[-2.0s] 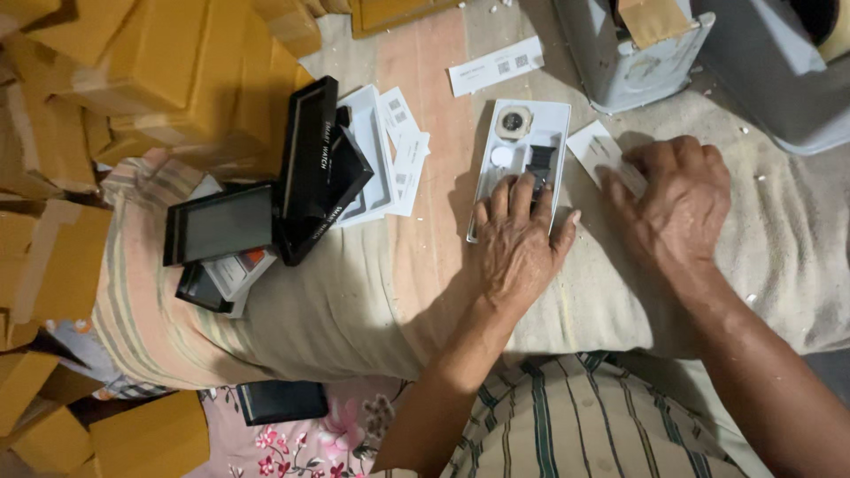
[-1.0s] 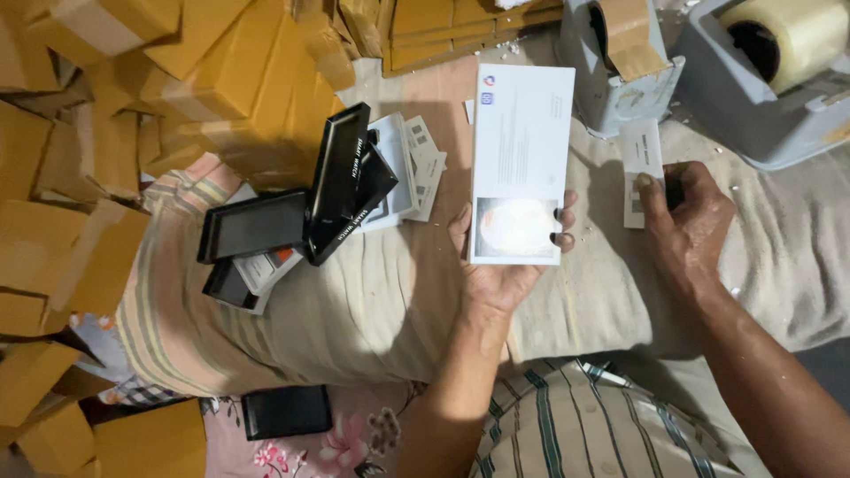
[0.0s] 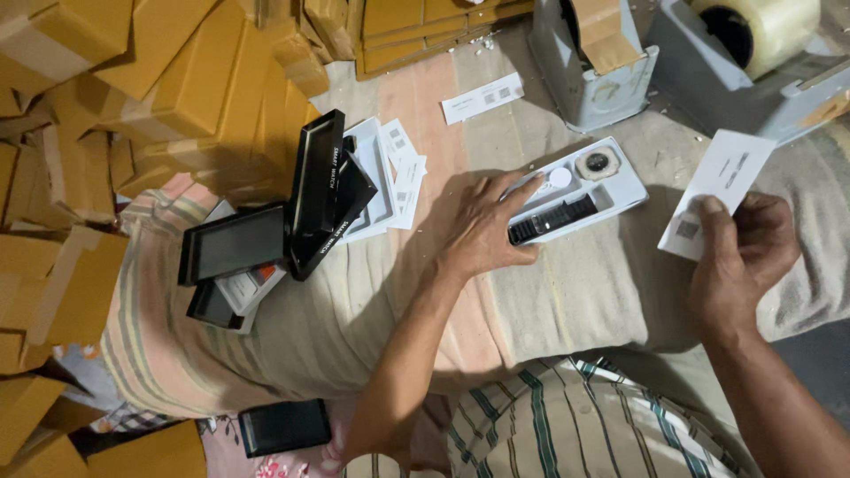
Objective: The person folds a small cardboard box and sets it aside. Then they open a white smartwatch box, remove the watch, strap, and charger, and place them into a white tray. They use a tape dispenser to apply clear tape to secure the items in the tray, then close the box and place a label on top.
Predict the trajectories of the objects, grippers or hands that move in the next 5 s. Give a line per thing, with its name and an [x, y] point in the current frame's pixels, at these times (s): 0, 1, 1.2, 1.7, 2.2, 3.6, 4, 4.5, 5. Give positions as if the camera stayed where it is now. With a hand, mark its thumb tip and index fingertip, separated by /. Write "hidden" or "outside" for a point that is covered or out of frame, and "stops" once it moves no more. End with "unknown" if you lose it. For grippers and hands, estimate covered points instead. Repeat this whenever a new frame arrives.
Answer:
white smartwatch leaflet with QR codes: [716, 194] [653, 238] [610, 247] [601, 264] [564, 250] [569, 212] [553, 194] [546, 196] [546, 196]
left hand: [531, 252]/[539, 175] [605, 280]/[591, 250] [568, 268]/[568, 267] [570, 297]/[571, 291] [532, 245]/[538, 247] [523, 236]/[524, 238] [515, 218]/[511, 216] [514, 223]/[504, 234] [494, 235]/[462, 217]
right hand: [708, 208]/[721, 215] [656, 248]/[659, 238] [639, 246]/[634, 236] [659, 235]/[649, 233] [606, 287]/[601, 276] [634, 225]/[633, 234] [610, 197]/[626, 195] [606, 202]/[626, 202] [736, 195]/[717, 207]

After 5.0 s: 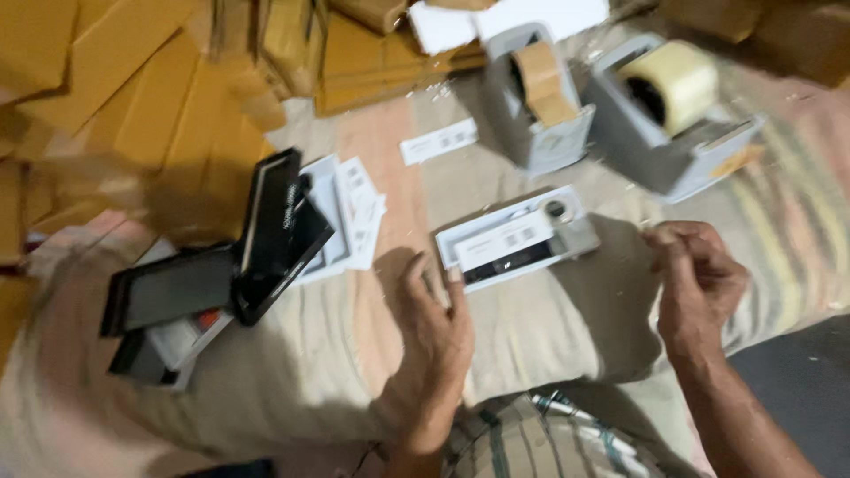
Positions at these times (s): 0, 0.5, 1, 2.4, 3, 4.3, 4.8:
white smartwatch box tray with watch, strap and charger: [517, 239] [517, 239] [517, 239] [517, 239] hidden [537, 248] [526, 249]
black ULTRA smartwatch box lid: [268, 222] [268, 222] [274, 213] [555, 264] [535, 220] [532, 239] [522, 240]
left hand: [454, 273]/[423, 255] [444, 279]/[420, 264] [309, 241]/[289, 236] [501, 284]/[492, 259] [501, 285]/[485, 194] [512, 292]/[516, 230] [512, 293]/[516, 233]
right hand: [667, 235]/[652, 245] [621, 275]/[623, 303] [569, 280]/[574, 298] [614, 260]/[620, 246] [607, 231]/[598, 223] [589, 254]/[605, 233] [588, 252]/[601, 234]

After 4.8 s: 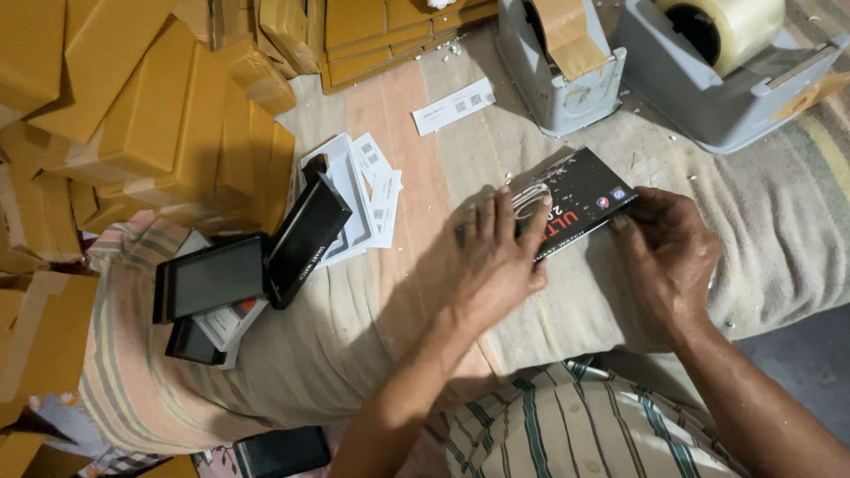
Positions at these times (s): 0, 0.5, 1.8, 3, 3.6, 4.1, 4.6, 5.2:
black ULTRA smartwatch box lid: [549, 208] [551, 212] [551, 215] [561, 254] [545, 228] [540, 226] [550, 218] [553, 230]
left hand: [541, 263]/[542, 199] [541, 238]/[517, 189] [525, 231]/[493, 198] [506, 230]/[486, 232] [475, 223]/[484, 229] [478, 206]/[480, 219] [588, 263]/[569, 183] [659, 217]/[634, 173]
right hand: [623, 216]/[638, 194] [543, 231]/[543, 184] [565, 195]/[563, 154] [583, 189]/[597, 205] [523, 293]/[513, 225] [755, 187]/[748, 170] [782, 43]/[784, 19] [754, 78]/[775, 37]

